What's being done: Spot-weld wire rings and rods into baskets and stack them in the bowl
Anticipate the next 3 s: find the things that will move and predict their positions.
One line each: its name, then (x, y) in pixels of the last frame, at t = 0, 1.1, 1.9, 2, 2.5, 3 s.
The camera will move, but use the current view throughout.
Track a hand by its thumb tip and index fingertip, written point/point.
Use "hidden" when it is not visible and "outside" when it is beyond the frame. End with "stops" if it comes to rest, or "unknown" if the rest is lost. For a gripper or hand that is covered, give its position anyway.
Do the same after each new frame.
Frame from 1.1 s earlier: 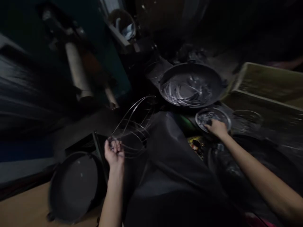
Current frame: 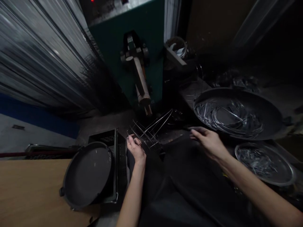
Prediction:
curved wire basket frame: (151, 129) (144, 129) (144, 130) (142, 129) (138, 129) (148, 138)
short metal rod: (188, 129) (152, 120) (157, 123) (158, 124) (160, 129) (155, 127)
left hand: (129, 135)/(134, 136) (124, 132)/(129, 133) (121, 129)/(127, 131) (120, 128)/(126, 131) (118, 128)/(123, 129) (152, 161)/(150, 159)
right hand: (190, 129)/(191, 129) (152, 121)/(155, 120) (156, 121)/(159, 122) (158, 123)/(160, 123) (160, 130)/(162, 132) (150, 128)/(152, 133)

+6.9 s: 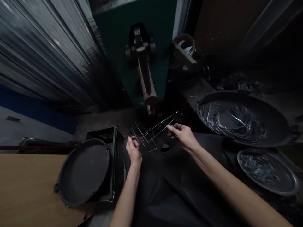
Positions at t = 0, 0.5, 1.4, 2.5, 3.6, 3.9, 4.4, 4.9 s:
curved wire basket frame: (152, 133) (145, 132) (155, 138) (156, 135) (154, 139) (151, 136) (146, 132) (142, 130)
left hand: (129, 136)/(135, 138) (123, 135)/(130, 137) (135, 144)/(142, 146) (134, 142)/(138, 145) (133, 139)/(138, 142) (128, 137)/(132, 140) (125, 137)/(130, 139) (122, 135)/(127, 137)
right hand: (165, 125)/(169, 129) (157, 124)/(161, 125) (178, 137)/(182, 137) (203, 141)/(201, 142) (189, 138)/(182, 132) (245, 157)/(251, 162) (260, 165)/(269, 167) (182, 135)/(184, 135)

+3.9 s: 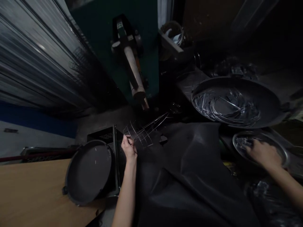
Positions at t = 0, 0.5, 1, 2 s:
curved wire basket frame: (147, 131) (142, 127) (138, 126) (137, 127)
short metal rod: hidden hidden (178, 127) (147, 115)
left hand: (124, 134)/(129, 137) (122, 134)/(127, 136) (118, 133)/(124, 134) (116, 130)/(124, 132)
right hand: (239, 140)/(245, 144) (253, 146)/(262, 147) (176, 126)/(178, 126) (147, 116)/(151, 116)

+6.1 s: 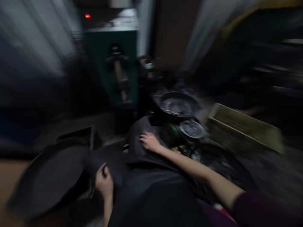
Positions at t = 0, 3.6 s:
left hand: (110, 167)/(109, 159) (91, 163)/(97, 157)
right hand: (146, 145)/(143, 143) (97, 140)/(100, 138)

